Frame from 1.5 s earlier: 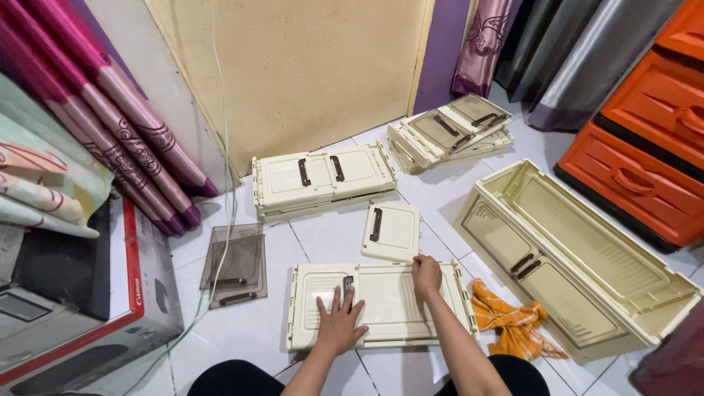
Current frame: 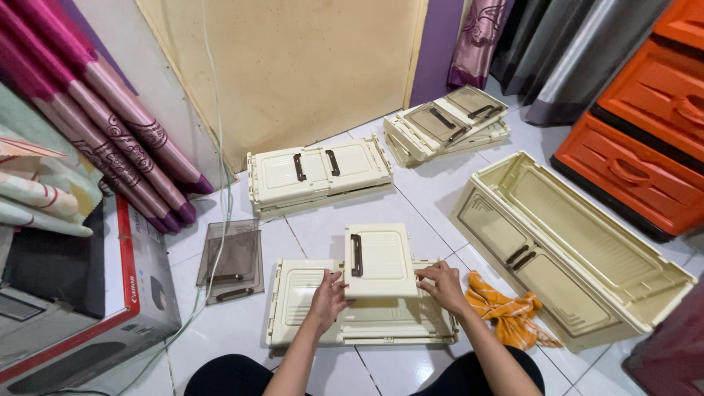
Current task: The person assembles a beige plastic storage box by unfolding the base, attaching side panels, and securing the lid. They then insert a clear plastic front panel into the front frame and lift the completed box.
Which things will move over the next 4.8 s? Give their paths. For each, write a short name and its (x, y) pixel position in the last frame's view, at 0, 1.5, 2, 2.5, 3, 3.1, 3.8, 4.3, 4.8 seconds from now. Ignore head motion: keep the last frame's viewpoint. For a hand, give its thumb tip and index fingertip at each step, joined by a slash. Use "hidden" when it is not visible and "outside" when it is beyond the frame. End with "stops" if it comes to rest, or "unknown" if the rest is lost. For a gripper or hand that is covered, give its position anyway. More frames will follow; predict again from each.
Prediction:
beige side panel with dark handle: (380, 261) (397, 272) (398, 275) (398, 275) (399, 275) (399, 275) (398, 275) (398, 275) (397, 281)
left hand: (330, 273)/(342, 275) (382, 298)/(368, 279) (381, 302)/(367, 282) (383, 303)/(369, 285) (382, 301)/(368, 287) (383, 302)/(368, 287) (384, 301)/(369, 287) (383, 303)/(369, 287) (383, 308)/(370, 291)
right hand: (417, 284)/(417, 274) (454, 300)/(446, 282) (445, 315)/(430, 290) (443, 317)/(430, 289) (439, 315)/(430, 288) (441, 314)/(429, 289) (432, 280)/(419, 253) (423, 267)/(414, 254) (424, 281)/(417, 260)

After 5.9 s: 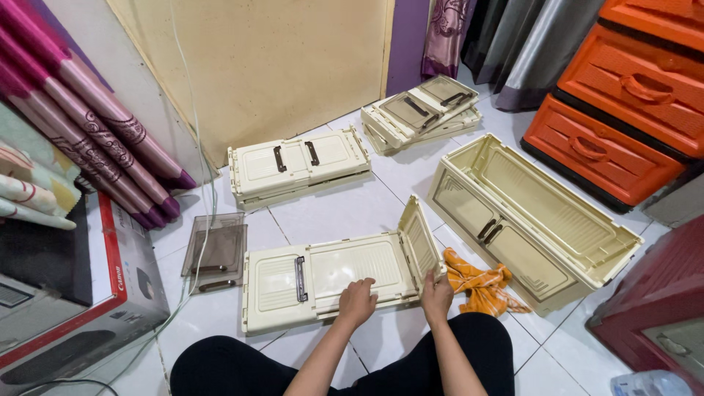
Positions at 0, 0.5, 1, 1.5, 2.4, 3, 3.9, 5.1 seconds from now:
beige folding storage box: (336, 277) (335, 278) (333, 277) (334, 274) (344, 275) (350, 270) (347, 267) (344, 268)
beige side panel with dark handle: (421, 243) (423, 240) (417, 243) (413, 246) (413, 246) (413, 246) (413, 246) (397, 253)
left hand: (374, 297)/(372, 282) (356, 305)/(353, 284) (325, 294)/(326, 280) (314, 297)/(303, 268) (265, 270)/(254, 238) (251, 280)/(248, 243) (240, 277)/(242, 242) (263, 273)/(249, 256)
right hand: (429, 270)/(432, 273) (425, 272)/(435, 270) (416, 277)/(442, 271) (373, 294)/(375, 290) (355, 305)/(349, 294) (359, 297)/(351, 291) (368, 292)/(354, 286) (381, 263)/(385, 254)

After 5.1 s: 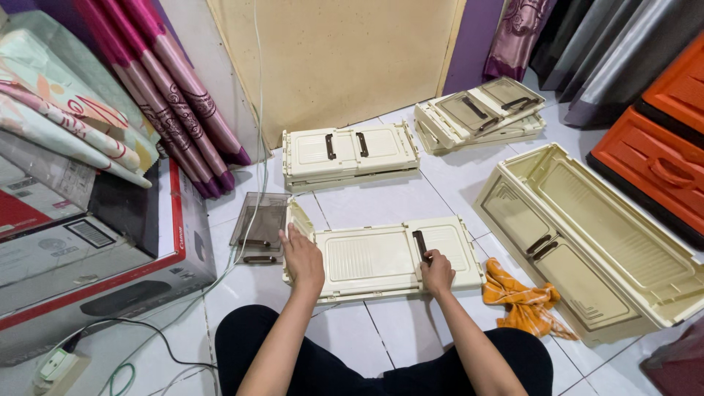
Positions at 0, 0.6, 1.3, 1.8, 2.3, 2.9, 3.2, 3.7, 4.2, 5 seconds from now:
beige side panel with dark handle: (445, 254) (448, 248) (472, 234) (502, 232) stops
left hand: (309, 253)/(299, 235) (412, 263)/(409, 262) (460, 246)/(470, 243) (415, 287)/(416, 261) (400, 293)/(400, 259) (399, 291)/(400, 263) (398, 284)/(405, 270) (398, 282)/(404, 271) (401, 284)/(404, 275) (390, 273)/(399, 259)
right hand: (422, 263)/(427, 254) (436, 254)/(435, 245) (467, 277)/(476, 247) (506, 260)/(505, 262) (501, 261)/(509, 257) (484, 271)/(511, 262) (476, 294)/(480, 298) (456, 287)/(454, 285) (470, 283)/(460, 282) (469, 275)/(471, 264)

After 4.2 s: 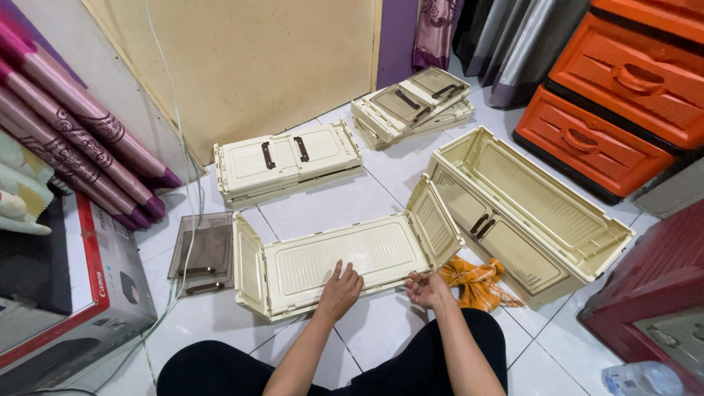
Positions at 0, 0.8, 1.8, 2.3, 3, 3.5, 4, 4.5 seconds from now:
beige folding storage box: (344, 263) (342, 258) (336, 264) (326, 265) (322, 264) (320, 263) (317, 263) (313, 261)
beige side panel with dark handle: (435, 222) (435, 222) (435, 222) (427, 246) (426, 257) (422, 256) (420, 261) (418, 264)
left hand: (355, 286)/(357, 276) (343, 278)/(349, 262) (341, 216)/(359, 196) (349, 227)/(369, 200) (383, 234)/(403, 219) (382, 236)/(406, 218) (382, 246)/(405, 227) (387, 264)/(402, 244)
right hand: (422, 271)/(413, 272) (419, 265)/(420, 253) (447, 207)/(449, 200) (430, 256)/(434, 224) (434, 217)/(416, 220) (431, 217)/(410, 221) (431, 220)/(410, 225) (432, 222)/(415, 226)

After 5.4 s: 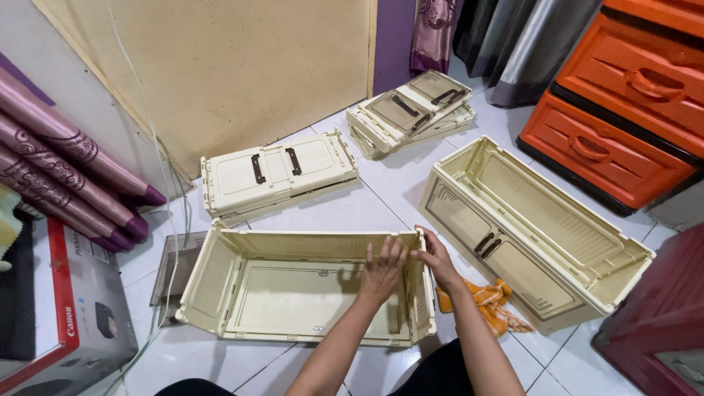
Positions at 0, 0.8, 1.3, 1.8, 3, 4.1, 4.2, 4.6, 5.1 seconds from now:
beige folding storage box: (310, 286) (310, 288) (306, 289) (312, 297) (343, 293) (351, 286) (355, 284) (360, 284) (359, 278)
beige side panel with dark handle: (420, 288) (422, 291) (417, 291) (407, 294) (426, 261) stops
left hand: (395, 265)/(404, 244) (398, 237)/(400, 235) (387, 249)/(389, 219) (223, 243)/(200, 219) (217, 273)/(209, 264) (225, 269)/(242, 261) (223, 268)/(247, 263) (226, 268)/(255, 266) (222, 271)/(254, 269)
right hand: (415, 254)/(415, 229) (419, 255)/(411, 230) (402, 265)/(424, 227) (336, 260)/(342, 226) (278, 268)/(266, 254) (270, 275)/(259, 267) (274, 294)/(255, 277) (263, 304)/(252, 275) (261, 309)/(252, 276)

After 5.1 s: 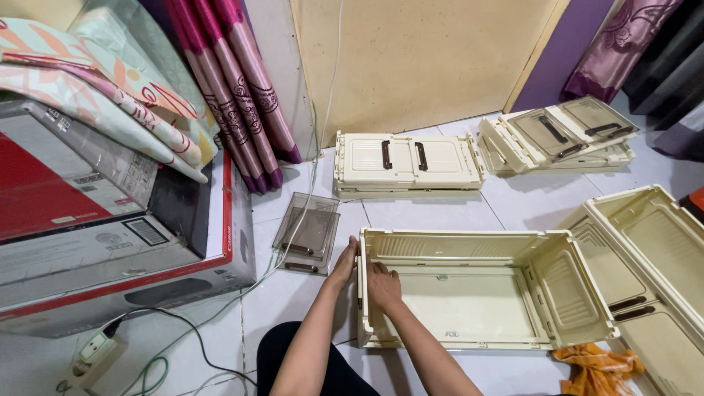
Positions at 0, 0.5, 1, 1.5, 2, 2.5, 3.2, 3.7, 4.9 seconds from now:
left hand: (352, 237)/(371, 245) (369, 249)/(366, 227) (365, 250)/(366, 231) (366, 247)/(363, 227) (373, 282)/(347, 247) (365, 288)/(352, 251) (370, 271)/(360, 238) (374, 271)/(376, 264) (369, 266)/(374, 269)
right hand: (369, 283)/(369, 251) (377, 273)/(378, 236) (371, 269)/(377, 239) (369, 269)/(373, 240) (415, 282)/(419, 263) (470, 285)/(446, 282) (475, 267)/(462, 261) (459, 284)/(450, 272) (365, 315)/(367, 314)

